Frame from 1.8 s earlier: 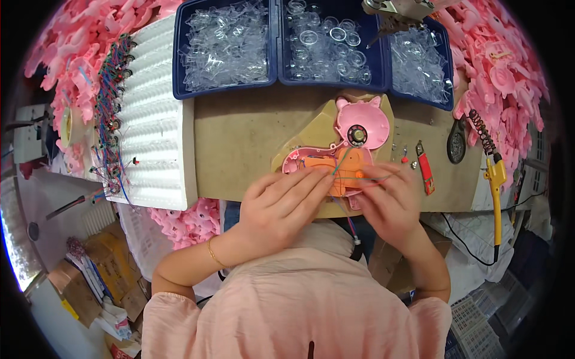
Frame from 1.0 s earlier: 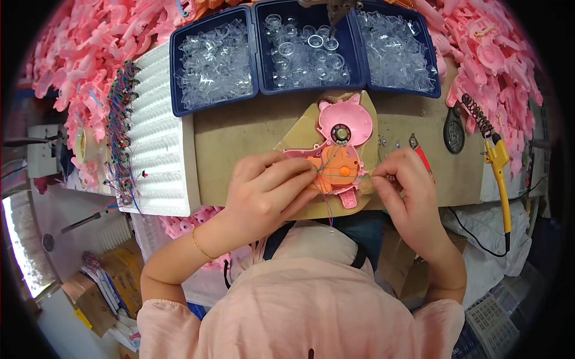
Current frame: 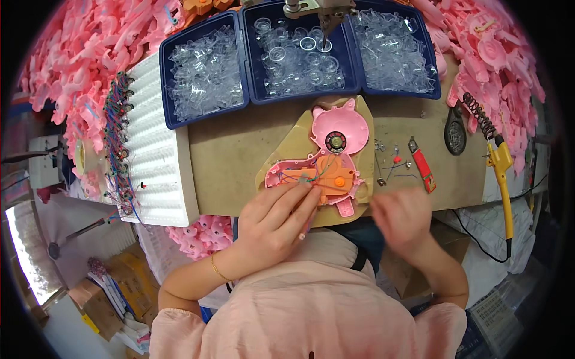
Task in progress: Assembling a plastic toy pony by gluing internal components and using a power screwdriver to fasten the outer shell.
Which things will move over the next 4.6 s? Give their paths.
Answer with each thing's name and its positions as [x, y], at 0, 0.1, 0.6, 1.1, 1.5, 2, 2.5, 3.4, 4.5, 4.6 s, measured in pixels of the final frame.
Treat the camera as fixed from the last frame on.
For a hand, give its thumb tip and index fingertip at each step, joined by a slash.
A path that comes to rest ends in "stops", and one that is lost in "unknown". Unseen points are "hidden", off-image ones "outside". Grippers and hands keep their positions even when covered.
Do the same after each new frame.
small clear plastic ring piece: hidden hidden hidden hidden hidden hidden hidden hidden [394, 68] [413, 108]
left hand: [305, 209]/[319, 193] [309, 211]/[324, 195] [314, 219]/[325, 203] [318, 223]/[332, 203] [316, 225]/[333, 201] [319, 220]/[337, 200] outside [151, 12]/[140, 7] [157, 55]/[122, 52] [133, 55]/[111, 56]
right hand: [374, 206]/[377, 200] [360, 223]/[365, 217] [365, 185]/[364, 175] [373, 187]/[370, 176] [365, 189]/[365, 181] [368, 184]/[371, 174] [392, 59]/[385, 47] [333, 56]/[329, 48] [380, 76]/[380, 54] [406, 118]/[404, 93]

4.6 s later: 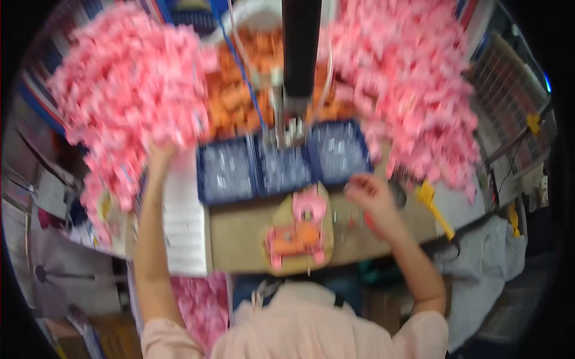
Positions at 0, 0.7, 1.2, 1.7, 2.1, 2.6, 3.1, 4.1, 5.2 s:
pink pony outer shell half: hidden [212, 219] [229, 220] [250, 216] [273, 224] [284, 230] [284, 232] [313, 230] [303, 220]
small clear plastic ring piece: [352, 187] [327, 242] [328, 240] [328, 240] hidden hidden hidden hidden hidden
left hand: [170, 141]/[149, 133] [204, 236]/[205, 216] [220, 230]/[226, 218] [248, 234]/[246, 221] [273, 242]/[269, 229] [281, 250]/[276, 240] [286, 253]/[280, 244] [295, 241]/[302, 223] [301, 264]/[309, 246]
right hand: [349, 193]/[348, 180] [331, 253]/[334, 238] [337, 255]/[337, 238] [314, 275]/[307, 272] [308, 259]/[306, 254] [304, 249]/[303, 241] [292, 246]/[293, 239] [305, 239]/[297, 219] [303, 229]/[301, 219]

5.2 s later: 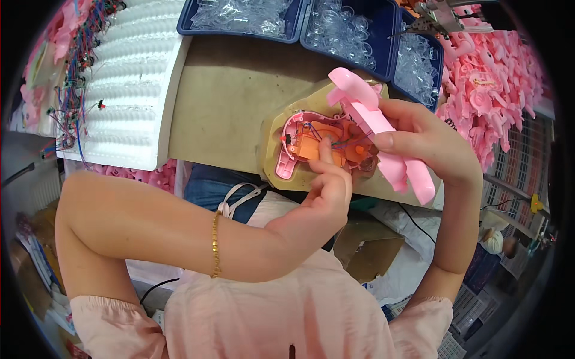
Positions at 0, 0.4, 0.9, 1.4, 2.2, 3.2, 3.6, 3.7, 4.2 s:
pink pony outer shell half: [377, 130] [388, 148] [343, 141] [342, 138] [337, 134] [344, 129] stops
black power screwdriver: [467, 14] [467, 14] [467, 14] [467, 14] [467, 14] [467, 14] hidden hidden [529, 90]
thin colored wires with LED: [332, 142] [345, 146] hidden hidden hidden hidden hidden hidden hidden
left hand: [313, 183]/[331, 158] [309, 187]/[324, 158] [270, 215]/[290, 196] [294, 155]/[303, 125] [315, 173]/[348, 126] [334, 164]/[350, 127] [347, 163]/[356, 126] [353, 160]/[361, 117] [349, 160]/[362, 116]
right hand: [374, 146]/[348, 117] [374, 161]/[363, 114] [345, 181]/[330, 118] [343, 177]/[324, 123] [334, 196]/[318, 208] [414, 80]/[410, 84] unknown

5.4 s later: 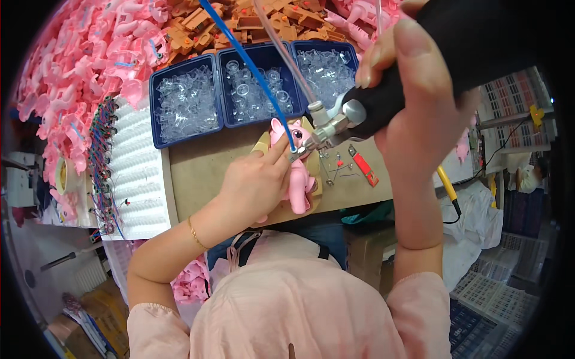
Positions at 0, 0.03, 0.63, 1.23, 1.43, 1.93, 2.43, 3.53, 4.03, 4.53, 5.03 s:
black power screwdriver: [422, 76] [425, 77] [441, 139] [492, 67] [400, 38] [262, 43] hidden [449, 120] [431, 135] [468, 11] [386, 59]
left hand: [284, 180]/[285, 149] [284, 180]/[286, 149] [283, 171]/[289, 152] [287, 170]/[291, 141] [286, 168]/[291, 141] [279, 172]/[290, 143] [282, 168]/[292, 140] [280, 196]/[278, 164] [281, 196]/[278, 165] [225, 119]/[223, 116] [201, 101]/[206, 96]
right hand: [407, 37]/[376, 52] [402, 35]/[373, 51] [528, 126]/[440, 18] unknown

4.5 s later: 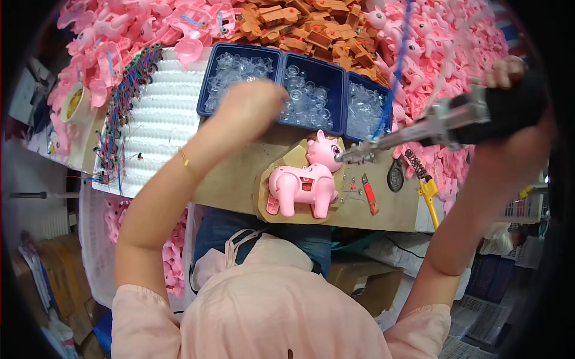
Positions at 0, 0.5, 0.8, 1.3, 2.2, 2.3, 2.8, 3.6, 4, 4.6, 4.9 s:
pink pony shell half with speaker and gearbox: [273, 203] [273, 203] [273, 203] [273, 203] [273, 203] [273, 203] hidden hidden hidden hidden [271, 153]
pink pony outer shell half: [310, 180] [310, 180] [310, 180] [310, 180] [310, 180] [310, 180] [310, 180] [310, 180] [310, 180] [314, 175] [298, 165]
black power screwdriver: [499, 108] [442, 116] [430, 101] [431, 93] [424, 149] [425, 157] [457, 55] [404, 60] [379, 64] stops
small clear plastic insert: hidden hidden hidden [272, 64] hidden hidden hidden [304, 185] [304, 187] hidden hidden
left hand: [276, 113]/[274, 109] [253, 87]/[258, 85] [250, 82]/[252, 79] [259, 81]/[263, 77] [285, 240]/[287, 234] [286, 240]/[287, 234] [279, 215]/[279, 204] [292, 202]/[298, 166] [287, 203]/[298, 179] [298, 204]/[317, 174] [288, 194]/[295, 160]

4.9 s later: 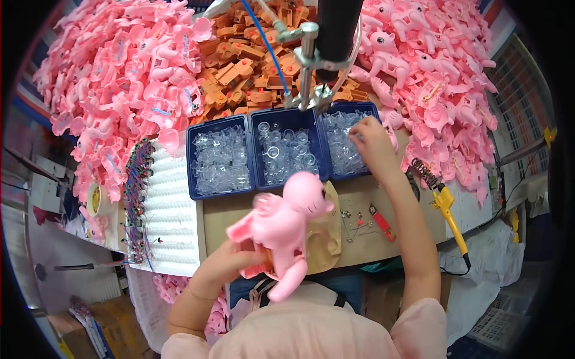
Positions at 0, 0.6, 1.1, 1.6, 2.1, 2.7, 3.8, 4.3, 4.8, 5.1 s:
pink pony shell half with speaker and gearbox: [252, 224] [287, 291] [276, 304] [281, 326] [312, 270] hidden hidden hidden hidden hidden
pink pony outer shell half: [286, 224] [270, 245] [281, 263] [293, 280] [272, 268] [191, 300] hidden hidden hidden hidden
small clear plastic ring piece: [263, 203] [234, 245] [236, 266] [270, 315] hidden hidden hidden hidden hidden hidden
small clear plastic insert: [352, 136] [283, 270] hidden hidden hidden hidden hidden hidden hidden hidden
empty pink pony shell half: hidden hidden hidden hidden hidden hidden [358, 165] [297, 227] [310, 221] [310, 221]
orange gearbox with red knob: hidden hidden hidden hidden hidden hidden [228, 79] [210, 211] [285, 243] [292, 237]
left hand: [269, 261]/[279, 222] [279, 282]/[273, 250] [287, 307]/[281, 262] [284, 298]/[275, 268] [256, 289]/[284, 250] [181, 304]/[181, 307] [236, 83]/[229, 69] [194, 218]/[211, 202] [281, 260]/[282, 234] [289, 260]/[284, 228]
right hand: [352, 135]/[354, 133] [287, 276]/[292, 266] [276, 298]/[275, 258] [341, 258]/[315, 252] [292, 299]/[280, 222] [303, 262]/[293, 243] [348, 163]/[358, 166] [297, 256]/[295, 231] [317, 244]/[314, 234] [315, 233]/[319, 229]

